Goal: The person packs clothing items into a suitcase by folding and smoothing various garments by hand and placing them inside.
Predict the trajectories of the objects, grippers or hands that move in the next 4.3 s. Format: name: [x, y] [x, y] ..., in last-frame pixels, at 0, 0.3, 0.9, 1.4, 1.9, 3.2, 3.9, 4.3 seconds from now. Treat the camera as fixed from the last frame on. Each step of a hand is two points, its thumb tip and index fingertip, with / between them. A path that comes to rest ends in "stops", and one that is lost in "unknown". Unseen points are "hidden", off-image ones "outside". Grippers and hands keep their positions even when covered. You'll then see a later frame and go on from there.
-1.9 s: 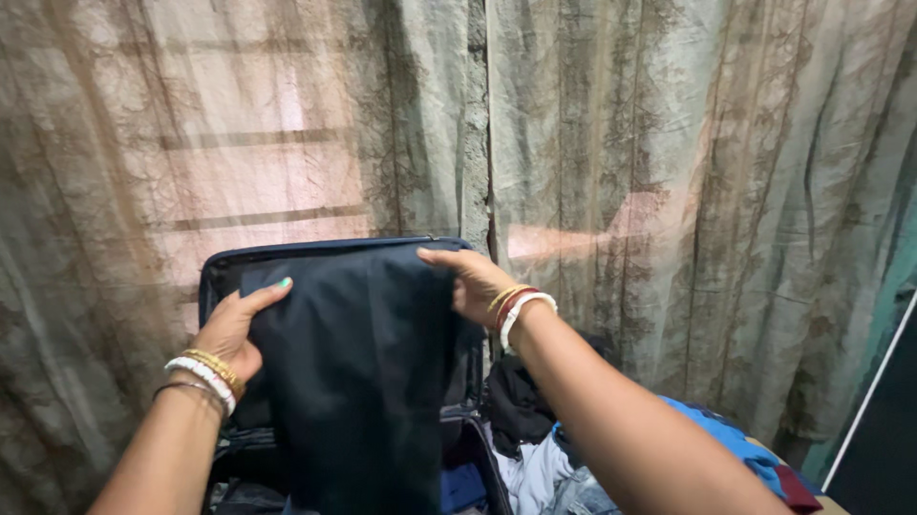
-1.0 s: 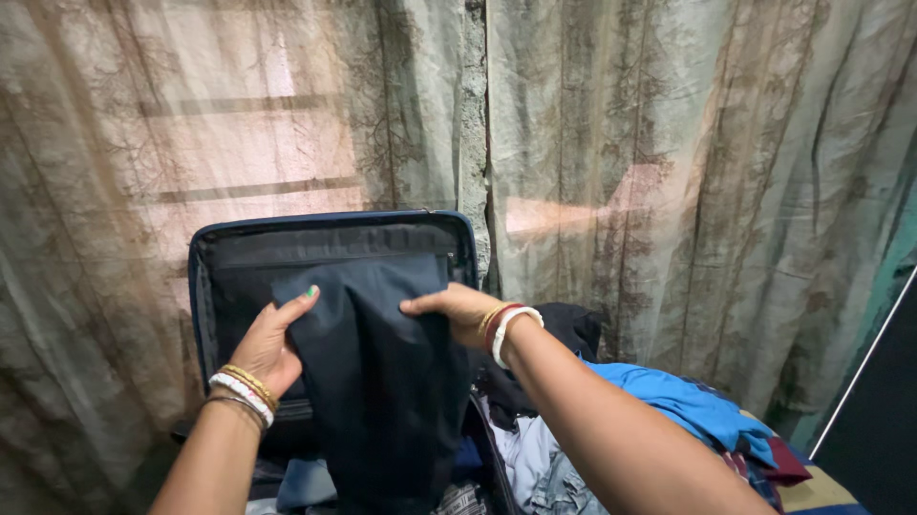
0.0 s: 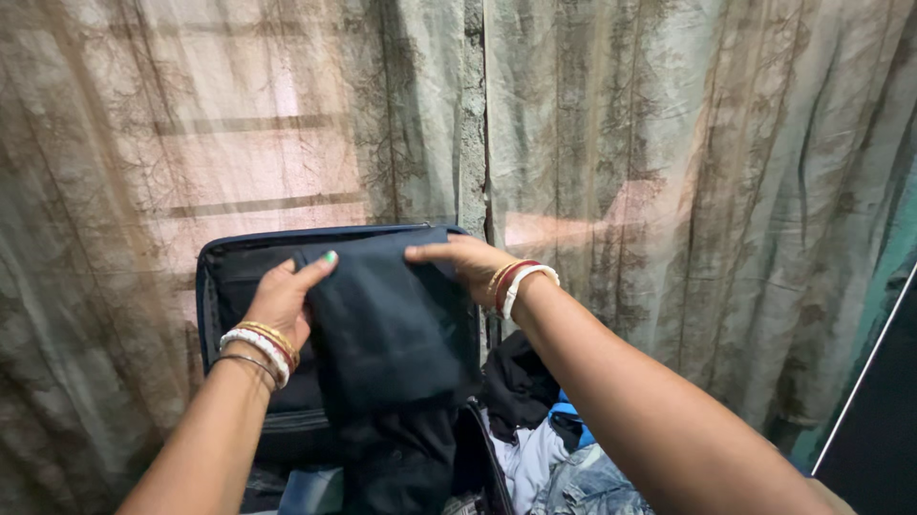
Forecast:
dark navy trousers: [394, 365] [390, 363] [382, 340] [377, 333] [382, 336] [404, 384] [412, 400] [418, 385]
left hand: [337, 261]/[343, 259] [346, 253]/[349, 246] [317, 230]/[295, 217] [323, 241]/[310, 204] [334, 268]/[318, 237] [340, 329]/[365, 322] [403, 323]/[402, 301] [429, 347]/[395, 284]
right hand: [414, 255]/[409, 256] [416, 250]/[419, 249] [413, 221]/[419, 203] [400, 249]/[423, 186] [398, 246]/[390, 238] [453, 310]/[419, 318] [413, 278]/[422, 304] [451, 254]/[447, 262]

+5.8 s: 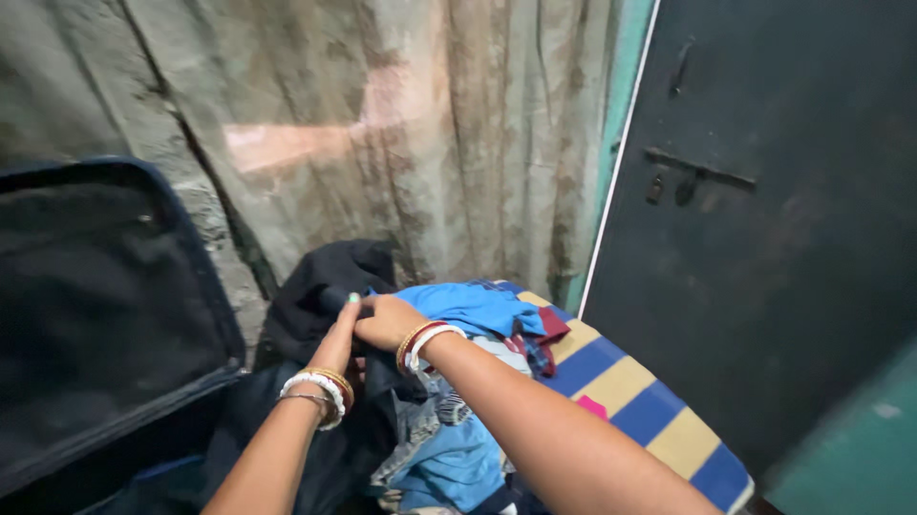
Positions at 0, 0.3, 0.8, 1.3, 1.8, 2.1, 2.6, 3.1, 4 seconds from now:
dark navy trousers: [337, 436] [355, 414] [338, 415] [374, 402] [368, 408] [398, 388] [405, 388] [423, 365] [429, 379]
left hand: [354, 303]/[366, 328] [360, 331]/[362, 333] [434, 359]/[420, 333] [499, 376]/[470, 337] [490, 395]/[479, 371] [495, 370]/[481, 342] [539, 403]/[506, 332] [514, 320]/[499, 321] [536, 370]/[501, 330]
right hand: [363, 322]/[359, 313] [412, 324]/[418, 316] [478, 316]/[494, 311] [491, 317]/[499, 309] [478, 367]/[501, 337] [537, 299]/[542, 282] [547, 306]/[553, 299] [531, 304]/[519, 365] [542, 334]/[536, 346]

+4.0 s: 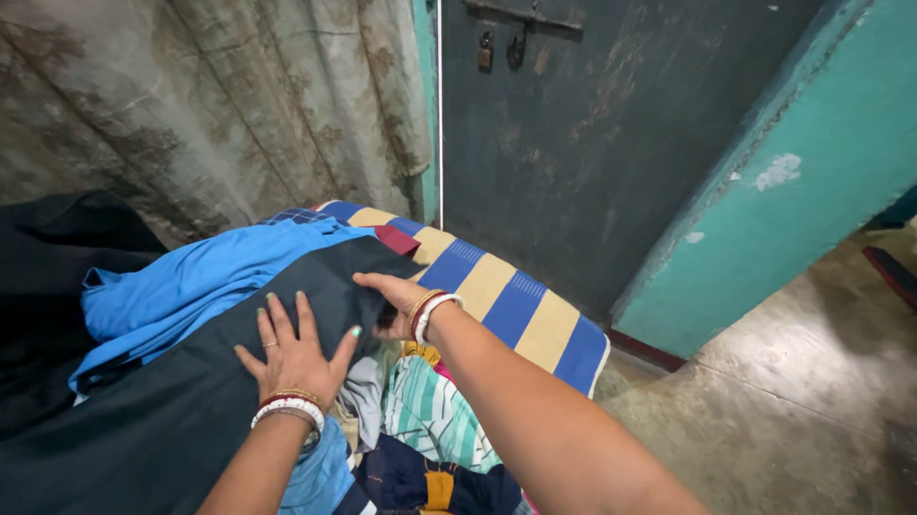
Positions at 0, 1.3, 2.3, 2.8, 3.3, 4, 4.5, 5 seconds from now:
dark navy trousers: [201, 401] [227, 385] [72, 511] outside outside outside outside outside
left hand: [353, 336]/[296, 297] [379, 335]/[376, 306] [254, 342]/[204, 338] [200, 364]/[176, 354] [263, 396]/[231, 353] [121, 440]/[108, 446] [141, 471]/[98, 454] [31, 454]/[101, 435]
right hand: [361, 281]/[360, 294] [402, 257]/[385, 262] [267, 397]/[269, 401] [279, 385]/[255, 330] [289, 331]/[302, 309] [123, 461]/[84, 428] [151, 439]/[198, 383] [45, 481]/[79, 439]

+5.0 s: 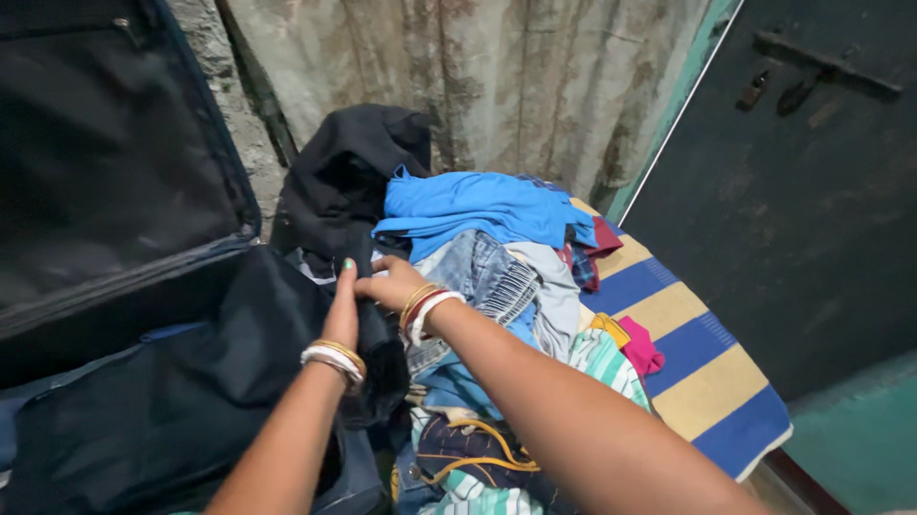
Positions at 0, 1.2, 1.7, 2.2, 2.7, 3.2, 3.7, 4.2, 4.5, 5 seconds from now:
dark navy trousers: [222, 386] [162, 414] [181, 387] [253, 346] [257, 365] [214, 385] [247, 351] [40, 360] [6, 342] [19, 336]
left hand: [350, 266]/[370, 279] [307, 283]/[279, 266] [281, 302]/[252, 288] [336, 296]/[306, 262] [244, 279]/[274, 299] [276, 303]/[254, 282] [202, 280]/[215, 269] outside outside outside
right hand: [355, 287]/[367, 273] [291, 339]/[291, 295] [298, 308]/[302, 309] [345, 264]/[346, 245] [257, 310]/[265, 288] [262, 350]/[251, 295] [210, 292]/[239, 255] outside [5, 205]/[42, 169] [0, 253]/[5, 216]

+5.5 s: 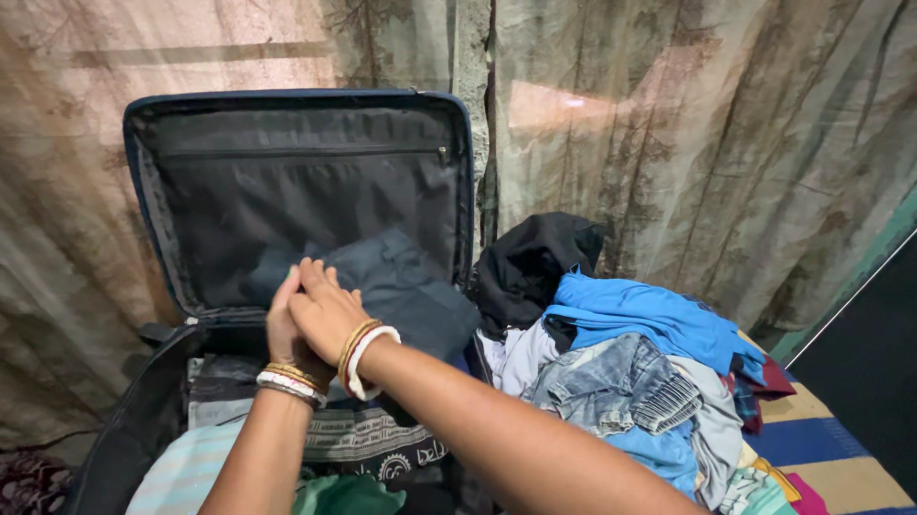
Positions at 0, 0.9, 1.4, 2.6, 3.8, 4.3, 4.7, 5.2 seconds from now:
dark navy trousers: [384, 298] [329, 343] [327, 345] [406, 472] [411, 474] [404, 470] [407, 472] [423, 435]
left hand: [287, 270]/[320, 258] [246, 305]/[288, 293] [254, 290]/[297, 284] [374, 444]/[350, 412] outside/[389, 420] outside/[379, 424] outside/[379, 424] [521, 392]/[520, 349]
right hand: [299, 299]/[307, 254] [348, 244]/[402, 225] [330, 306]/[328, 307] [418, 461]/[410, 416] [411, 494]/[401, 418] [464, 484]/[436, 425] [458, 480]/[437, 425] [543, 359]/[538, 356]

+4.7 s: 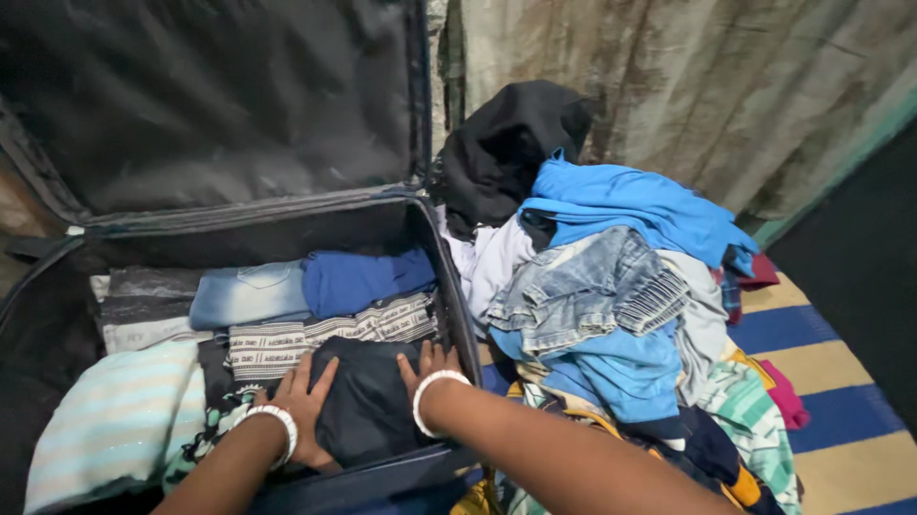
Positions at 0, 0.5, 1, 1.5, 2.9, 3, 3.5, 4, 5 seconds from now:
dark navy trousers: [372, 401] [392, 363] stops
faded denim shorts: [587, 293] [587, 293] [563, 287] [530, 252] [330, 234] [332, 258] [320, 219] [307, 214] [310, 202]
left hand: [336, 480]/[333, 357] [497, 318]/[495, 269] [636, 361]/[634, 305] [583, 206]/[573, 185] outside/[44, 44] [87, 175]/[142, 157] [178, 57]/[160, 60] [212, 82]/[204, 27] outside
right hand: [427, 409]/[403, 353] [522, 279]/[516, 276] [655, 318]/[645, 301] [611, 193]/[608, 182] outside [426, 57]/[404, 55] [325, 15]/[338, 24] [290, 49]/outside [399, 113]/[397, 41]

